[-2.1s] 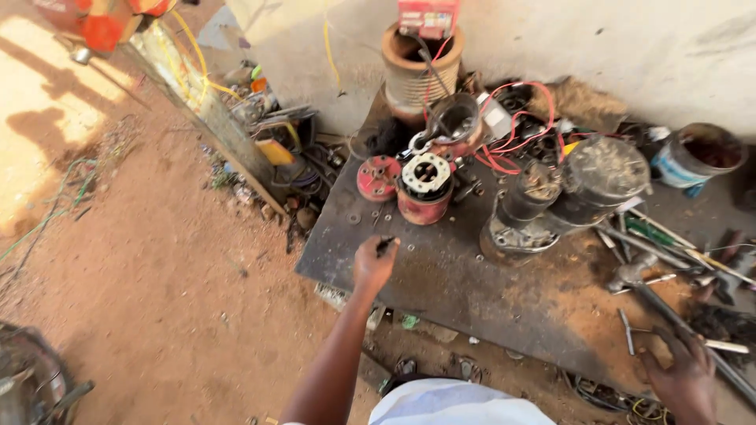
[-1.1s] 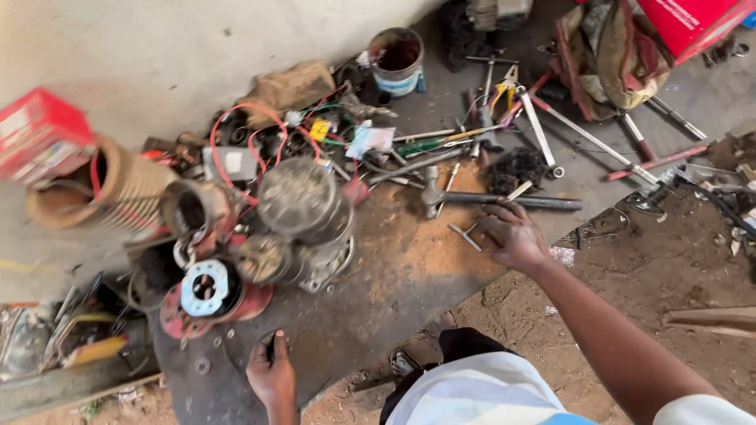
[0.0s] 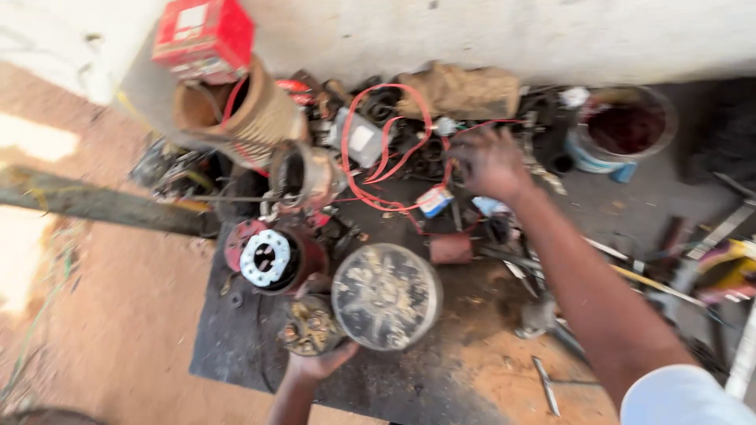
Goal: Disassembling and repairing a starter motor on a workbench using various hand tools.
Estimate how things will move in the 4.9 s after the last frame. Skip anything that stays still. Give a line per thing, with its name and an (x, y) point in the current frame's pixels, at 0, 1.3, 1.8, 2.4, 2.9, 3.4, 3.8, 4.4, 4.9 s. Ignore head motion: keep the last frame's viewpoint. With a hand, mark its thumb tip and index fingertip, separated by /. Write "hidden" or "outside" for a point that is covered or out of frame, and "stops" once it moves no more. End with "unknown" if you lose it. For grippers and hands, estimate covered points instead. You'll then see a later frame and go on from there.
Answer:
dark grey starter motor with solenoid: (369, 305) hidden hidden (386, 316) (385, 305) (387, 271) stops
small metal nut: hidden hidden hidden hidden (436, 195) (382, 247) (333, 295) (322, 288) (315, 290)
looped red wire: (384, 142) (471, 112) (442, 135) (428, 132) stops
small silvery plastic packet: (358, 139) (383, 118) (364, 122) stops
right hand: (463, 170)/(448, 156) (449, 146)/(432, 134) (453, 118)/(428, 80) (414, 219)/(401, 215) (449, 202)/(442, 192) outside (365, 307)/(336, 282) (331, 297)/(327, 276) (332, 301)/(315, 283)

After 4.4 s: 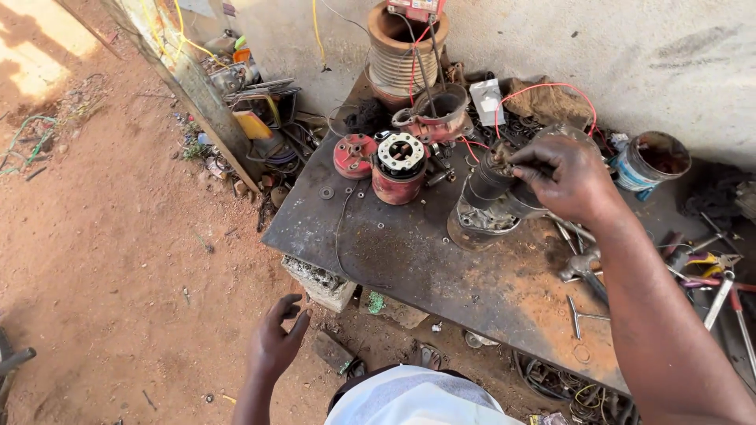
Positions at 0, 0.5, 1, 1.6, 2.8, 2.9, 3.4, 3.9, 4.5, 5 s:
dark grey starter motor with solenoid: (508, 189) (508, 189) (508, 189) (518, 187) (534, 172) (533, 172) (533, 171) (529, 172) stops
small metal nut: (509, 166) (503, 166) (502, 168) (502, 173) (519, 194) (520, 192) (519, 191) (518, 192) (518, 188) (517, 185)
left hand: (308, 314)/(298, 297) (327, 304)/(319, 289) (367, 276)/(361, 263) (505, 202)/(498, 139) (515, 210)/(498, 162) stops
right hand: (516, 173)/(519, 158) (511, 178)/(510, 159) (507, 178)/(507, 165) (501, 182)/(510, 166) (506, 205)/(527, 184) (508, 203)/(529, 189) (514, 200)/(524, 188) stops

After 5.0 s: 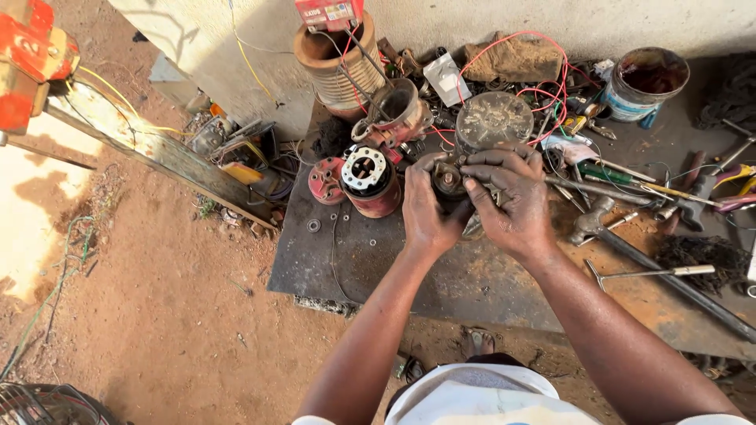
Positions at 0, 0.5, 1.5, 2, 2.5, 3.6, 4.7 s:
small T-handle socket wrench: (647, 274) (647, 274) (647, 274) (647, 274) hidden (646, 279) (626, 284)
left hand: (473, 193)/(441, 156) (474, 192)/(440, 155) (472, 196)/(440, 156) (474, 192)/(439, 155) (461, 200)/(434, 157) (460, 184)/(464, 166) (462, 191)/(443, 177)
right hand: (469, 188)/(467, 174) (462, 184)/(472, 173) (466, 184)/(474, 175) (469, 185)/(467, 171) (462, 186)/(475, 172) (609, 285)/(611, 274) (663, 210)/(680, 209)

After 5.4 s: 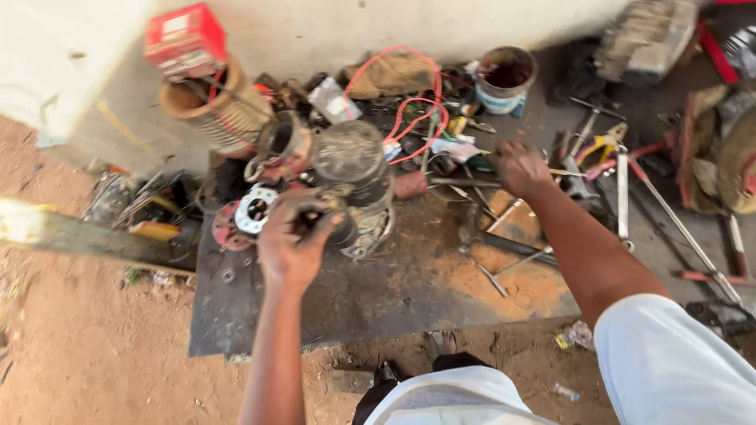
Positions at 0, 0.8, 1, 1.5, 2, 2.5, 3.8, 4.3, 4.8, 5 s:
dark grey starter motor with solenoid: (350, 183) (347, 182) (343, 180) (347, 183) (342, 187) (349, 187) (327, 244) (245, 298) (245, 298) (287, 237)
long T-handle socket wrench: (510, 159) (499, 154) (578, 119) (553, 183) (598, 137) (514, 197) (296, 165) (307, 159) (268, 178) (266, 187)
green-handled screwdriver: (520, 168) (509, 173) (484, 169) (459, 237) stops
left hand: (336, 215)/(319, 204) (354, 220)/(322, 189) (344, 207)/(328, 193) (351, 196)/(330, 189) (352, 199)/(327, 185) (473, 176)/(451, 136) (313, 114)/(294, 97) (338, 146)/(316, 139) (268, 158)/(265, 95) (343, 209)/(299, 130)
right hand: (503, 170)/(491, 162) (506, 167)/(509, 159) (564, 122)/(572, 118) (538, 190)/(543, 182) (610, 148)/(596, 152) (527, 192)/(518, 201) (348, 186)/(341, 170) (331, 101)/(319, 62) (272, 128)/(267, 124) (263, 123)/(255, 114)

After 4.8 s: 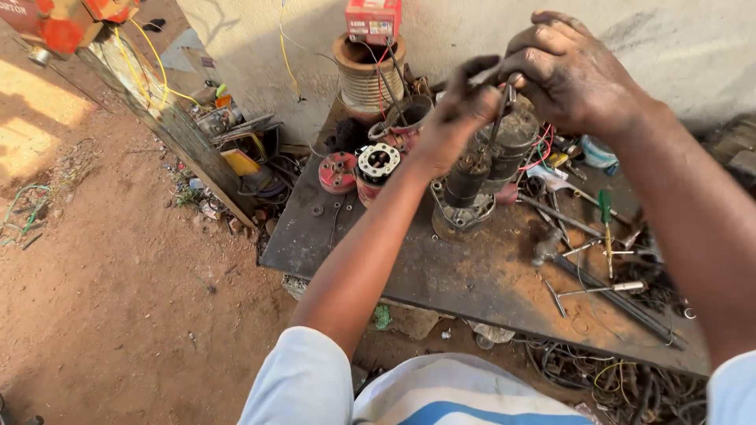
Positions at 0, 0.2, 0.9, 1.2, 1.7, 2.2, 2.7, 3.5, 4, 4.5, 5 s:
dark grey starter motor with solenoid: (484, 168) (485, 164) (478, 184) (477, 176) (498, 173) (483, 188) (497, 178) (482, 187) (492, 184) (502, 183) (511, 194)
long T-handle socket wrench: (500, 112) (501, 116) (507, 121) (514, 105) (503, 124) (489, 138) (502, 136) (492, 129) (520, 116) (488, 149) (539, 98)
left hand: (492, 103)/(491, 64) (500, 174)/(479, 106) (504, 192)/(476, 142) (501, 192)/(482, 154) (498, 187)/(481, 148) (496, 188)/(472, 150) (498, 183)/(477, 150) (493, 173)/(474, 146) (493, 182)/(474, 158) (501, 175)/(473, 145) (588, 132)/(533, 71)
right hand: (512, 81)/(511, 76) (504, 76)/(505, 66) (503, 83)/(491, 93) (530, 61)/(514, 44) (469, 87)/(478, 120) (470, 107)/(447, 114) (511, 78)/(490, 53) (517, 51)/(501, 77) (512, 63)/(508, 42) (500, 103)/(515, 83) (538, 146)/(544, 121)

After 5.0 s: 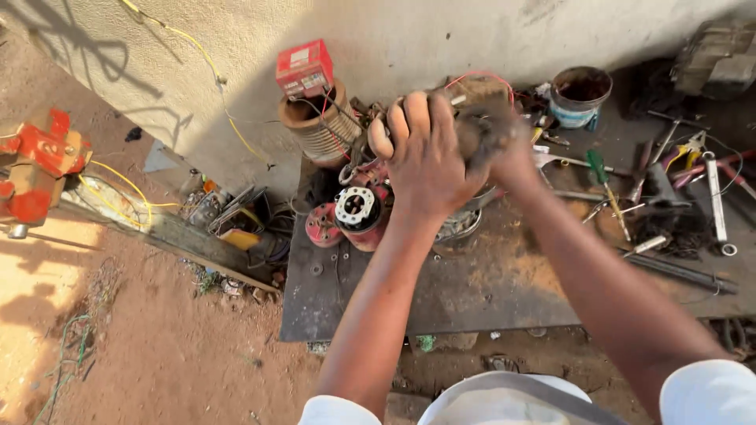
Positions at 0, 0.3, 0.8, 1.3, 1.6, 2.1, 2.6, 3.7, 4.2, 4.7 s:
dark grey starter motor with solenoid: (463, 201) (452, 181) (470, 182) (458, 176) (462, 178) (473, 178) (484, 186) (441, 197) (444, 177) (460, 169)
long T-handle socket wrench: (443, 112) (407, 134) (413, 135) (418, 135) (428, 153) hidden hidden (413, 136) (368, 146) hidden
left hand: (499, 127)/(428, 88) (458, 94)/(449, 99) (467, 131)/(435, 74) (449, 91)/(447, 94) (423, 104)/(415, 80) (446, 118)/(428, 73) (496, 119)/(448, 91) (399, 82)/(406, 115) (382, 106)/(359, 128) (432, 135)/(414, 79)
right hand: (477, 136)/(473, 111) (472, 141)/(461, 120) (475, 140)/(479, 106) (483, 142)/(475, 106) (487, 144)/(480, 112) (493, 139)/(485, 114) (490, 147)/(486, 119) (468, 150)/(459, 140) stops

